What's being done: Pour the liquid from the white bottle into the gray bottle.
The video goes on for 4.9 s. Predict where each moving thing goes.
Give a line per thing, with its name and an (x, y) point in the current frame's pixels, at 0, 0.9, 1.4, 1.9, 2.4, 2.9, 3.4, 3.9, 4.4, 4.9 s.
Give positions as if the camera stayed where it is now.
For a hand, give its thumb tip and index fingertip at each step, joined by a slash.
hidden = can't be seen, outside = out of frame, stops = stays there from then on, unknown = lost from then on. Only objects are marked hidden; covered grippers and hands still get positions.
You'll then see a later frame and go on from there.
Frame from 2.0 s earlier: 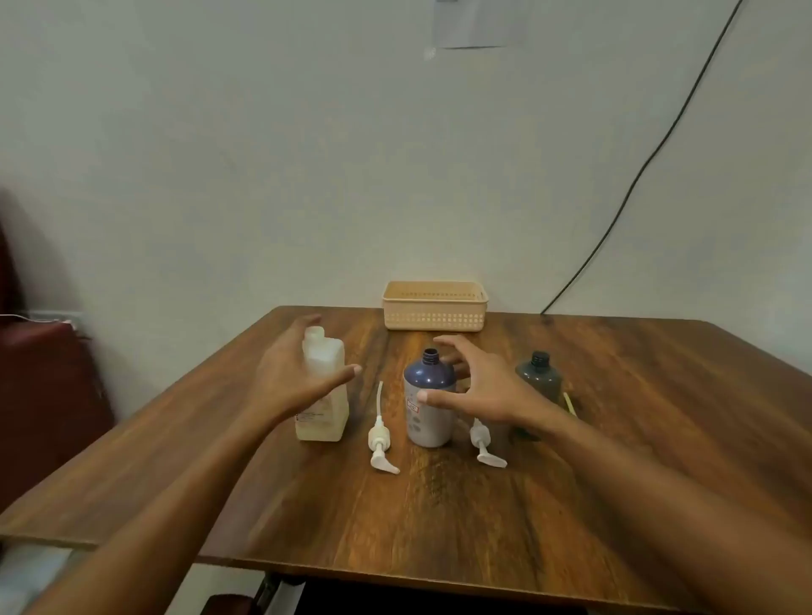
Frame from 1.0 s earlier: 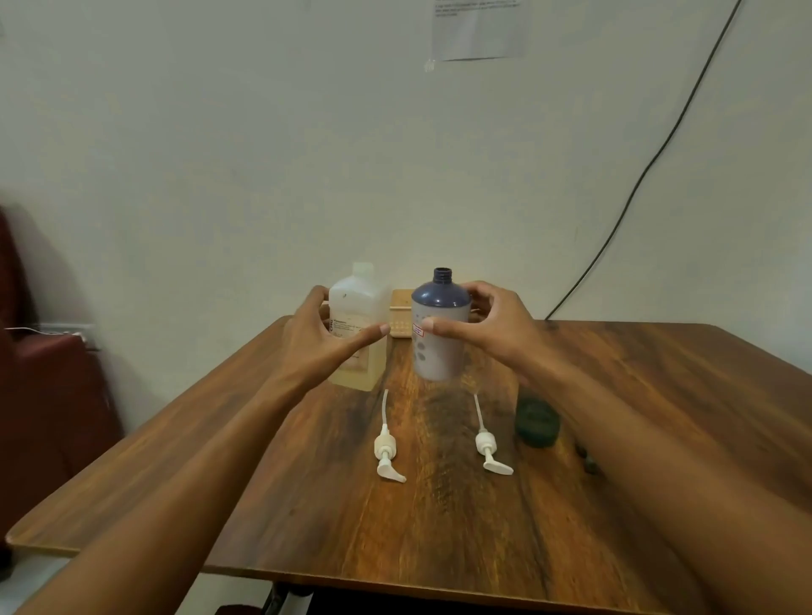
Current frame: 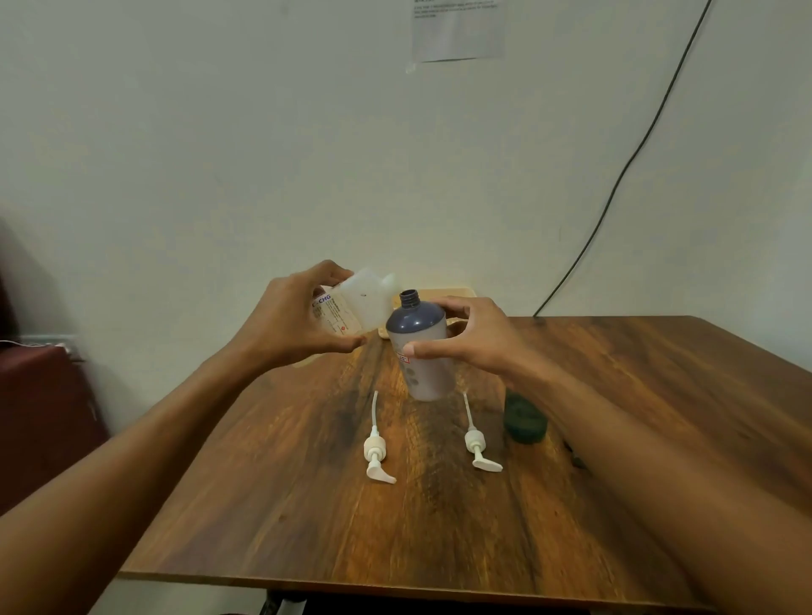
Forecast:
translucent white rectangular bottle: (337, 317) (339, 306) (336, 302) (336, 302) (334, 302) (335, 300) (337, 296) stops
left hand: (366, 337)/(357, 278) (360, 335)/(363, 269) (355, 333)/(364, 266) (352, 330)/(364, 266) (350, 333)/(362, 267) (351, 328)/(363, 263) stops

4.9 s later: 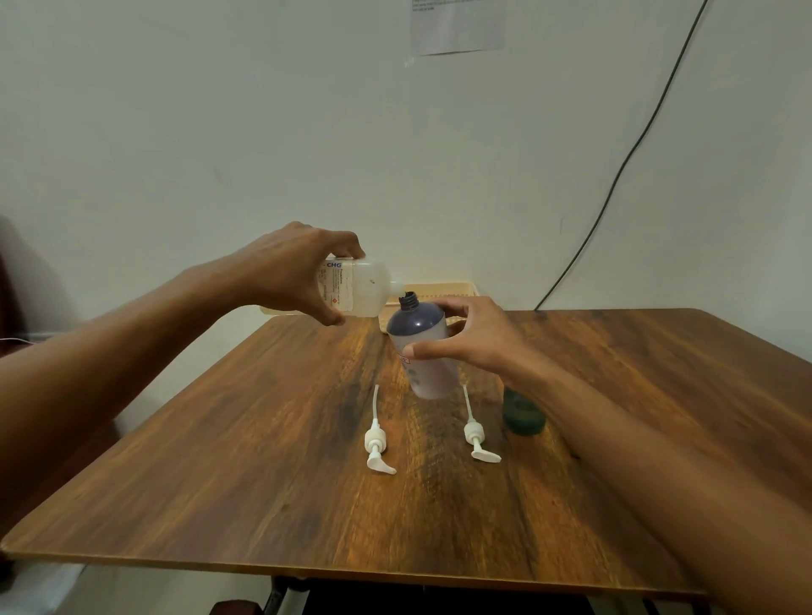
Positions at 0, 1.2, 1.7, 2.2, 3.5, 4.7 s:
translucent white rectangular bottle: (335, 287) (337, 286) (336, 287) (336, 293) (340, 326) (313, 364)
gray bottle with blue top: (422, 349) (424, 350) (423, 351) (424, 352) (435, 336) (434, 337)
left hand: (349, 319)/(363, 255) (351, 319)/(366, 253) (349, 319)/(364, 254) (351, 325)/(366, 262) (368, 329)/(340, 282) (339, 364)/(306, 323)
right hand: (407, 345)/(419, 303) (408, 347)/(421, 303) (408, 347)/(420, 305) (409, 349)/(422, 306) (424, 332)/(436, 292) (423, 333)/(435, 293)

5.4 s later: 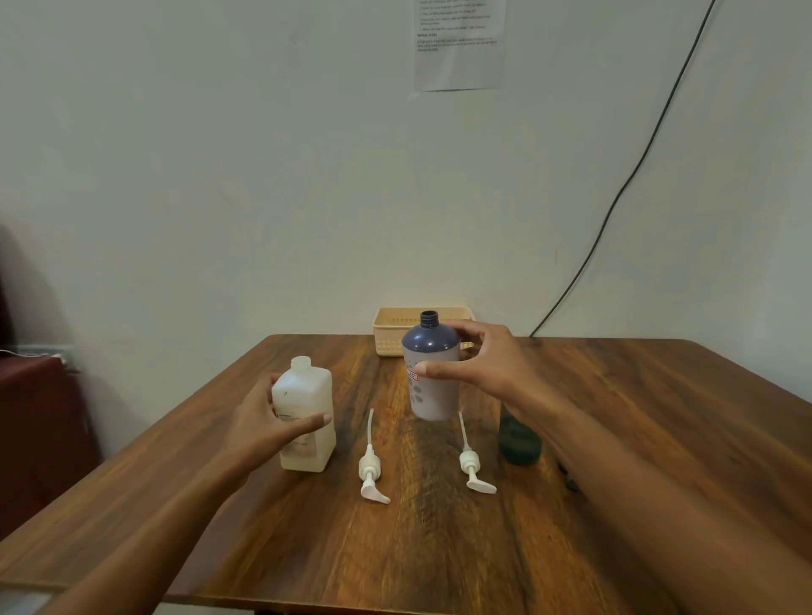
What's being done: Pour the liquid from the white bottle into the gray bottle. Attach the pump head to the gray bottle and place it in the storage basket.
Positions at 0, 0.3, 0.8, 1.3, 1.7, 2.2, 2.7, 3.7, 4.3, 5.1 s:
gray bottle with blue top: (431, 368) (431, 369) (428, 366) (435, 359) (433, 363) (428, 367) (409, 365) (410, 371) (415, 372) (422, 376)
white pump head: (469, 462) (469, 462) (469, 462) (469, 462) (469, 462) (469, 462) (469, 462) (469, 462) (498, 265) (456, 248)
left hand: (326, 418)/(295, 379) (326, 419)/(294, 377) (353, 344)/(305, 272) (442, 379)/(411, 303) (448, 379)/(419, 325) (440, 379)/(414, 330) (426, 374)/(399, 328) (426, 380)/(399, 336) (430, 381)/(402, 337) (437, 385)/(409, 337)
right hand: (421, 364)/(434, 324) (420, 366)/(432, 325) (418, 364)/(433, 324) (421, 354)/(439, 312) (420, 359)/(438, 316) (420, 365)/(433, 321) (462, 420)/(439, 385) (473, 462)/(448, 452) (505, 276)/(500, 244) (464, 249)/(462, 232)

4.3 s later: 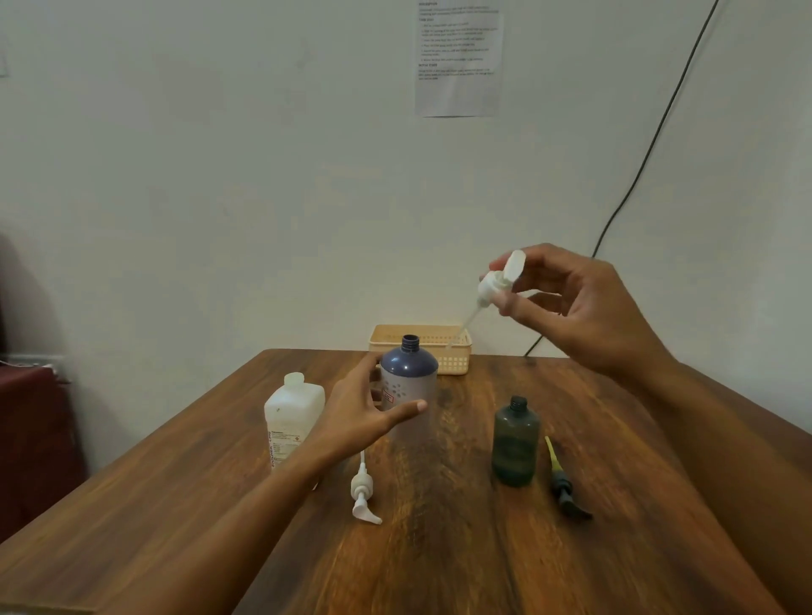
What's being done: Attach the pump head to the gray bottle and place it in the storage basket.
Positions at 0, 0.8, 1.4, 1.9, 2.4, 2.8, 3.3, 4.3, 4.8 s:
gray bottle with blue top: (410, 391) (416, 394) (416, 395) (417, 396) (420, 393) (423, 390) (425, 392) (440, 394) (445, 388)
white pump head: (491, 289) (452, 270) (419, 332) (421, 336) (424, 332) (427, 327) (430, 328) (447, 332) (451, 323)
left hand: (424, 400)/(397, 355) (431, 403)/(404, 355) (434, 402)/(406, 354) (434, 403)/(407, 354) (436, 401)/(408, 350) (439, 396)/(408, 342) (442, 399)/(411, 344) (458, 399)/(428, 344) (462, 394)/(431, 337)
right hand: (499, 298)/(494, 267) (460, 271)/(458, 254) (418, 335)/(416, 316) (421, 338)/(417, 323) (418, 334)/(414, 320) (412, 337)/(416, 322) (409, 334)/(414, 322) (430, 343)/(419, 323) (441, 328)/(428, 324)

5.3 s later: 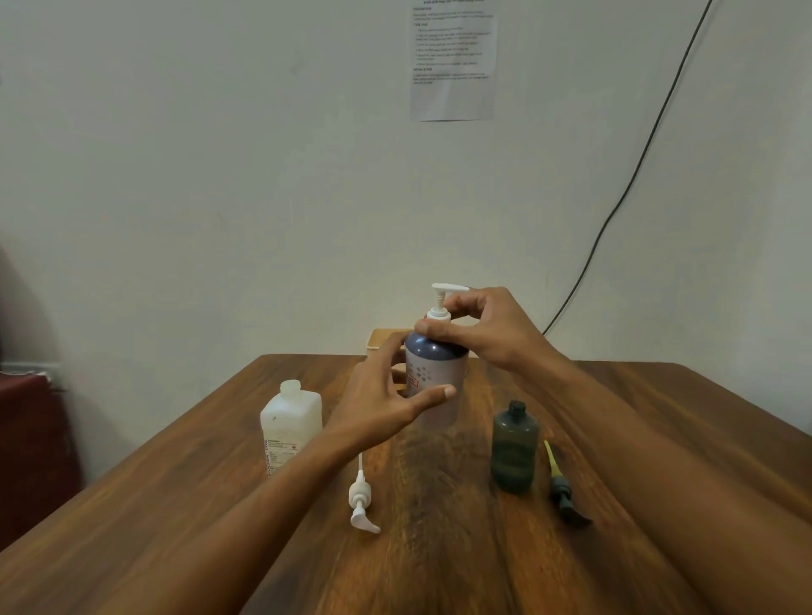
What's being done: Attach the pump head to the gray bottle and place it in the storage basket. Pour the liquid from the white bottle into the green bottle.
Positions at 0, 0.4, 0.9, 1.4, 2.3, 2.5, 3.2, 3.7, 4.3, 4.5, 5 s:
gray bottle with blue top: (434, 375) (420, 336) (410, 284) (392, 300) (386, 335) stops
white pump head: (439, 312) (424, 277) (413, 237) (394, 269) (384, 310) stops
left hand: (451, 383)/(418, 325) (436, 342)/(408, 301) (421, 288)/(402, 262) (398, 310)/(387, 285) (387, 336)/(381, 328) (387, 337)/(382, 328) (385, 318)/(374, 295) (403, 296)/(389, 264) (402, 313)/(388, 271) (398, 313)/(385, 271) (356, 351)/(338, 308)
right hand: (423, 317)/(428, 315) (418, 286)/(419, 280) (409, 246)/(414, 244) (391, 280)/(398, 274) (381, 320)/(389, 315) (381, 320)/(390, 314) (405, 303)/(411, 297) (438, 273)/(441, 266) (465, 288)/(465, 275) (468, 287)/(468, 274) (491, 322)/(484, 311)

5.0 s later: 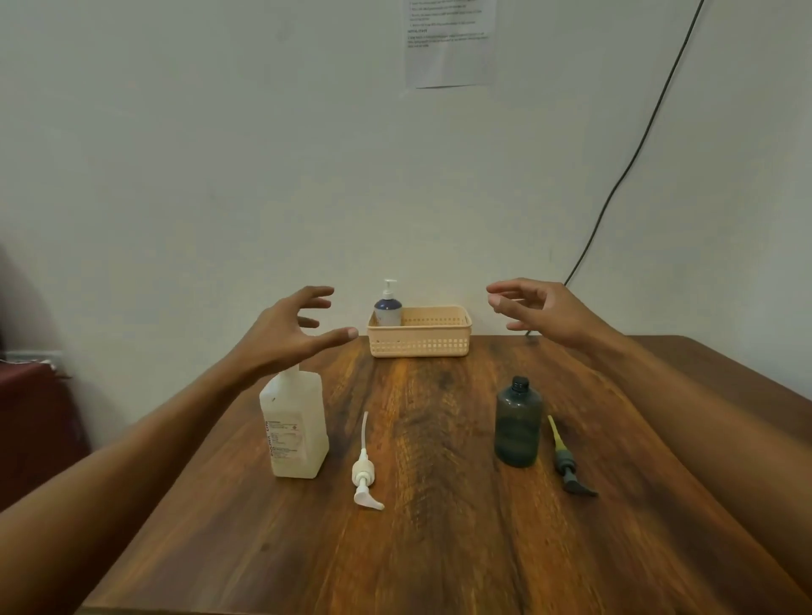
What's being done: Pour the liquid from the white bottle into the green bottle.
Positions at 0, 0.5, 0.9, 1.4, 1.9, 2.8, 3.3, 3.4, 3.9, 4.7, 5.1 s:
translucent white rectangular bottle: (296, 422) (296, 422) (296, 423) (349, 368) (376, 342) (374, 319) (369, 312) stops
dark green bottle: (518, 424) (518, 424) (519, 423) (480, 364) (459, 348) (453, 349) (450, 356) (451, 356) (452, 361) (448, 368) (448, 370)
left hand: (353, 329)/(335, 287) (315, 419)/(281, 368) (316, 429)/(284, 389) (368, 373)/(333, 331) (399, 352)/(367, 308) (392, 345)/(389, 278) (384, 340)/(390, 272) (382, 338)/(391, 272) (380, 338)/(393, 276) (375, 342)/(392, 280) (372, 341)/(393, 279)
right hand: (493, 297)/(485, 286) (506, 425)/(501, 382) (508, 434)/(518, 397) (471, 366)/(480, 335) (451, 348)/(456, 311) (444, 348)/(449, 307) (444, 354)/(446, 317) (442, 355)/(446, 317) (443, 361)/(448, 322) (438, 368)/(445, 327) (437, 370)/(446, 328)

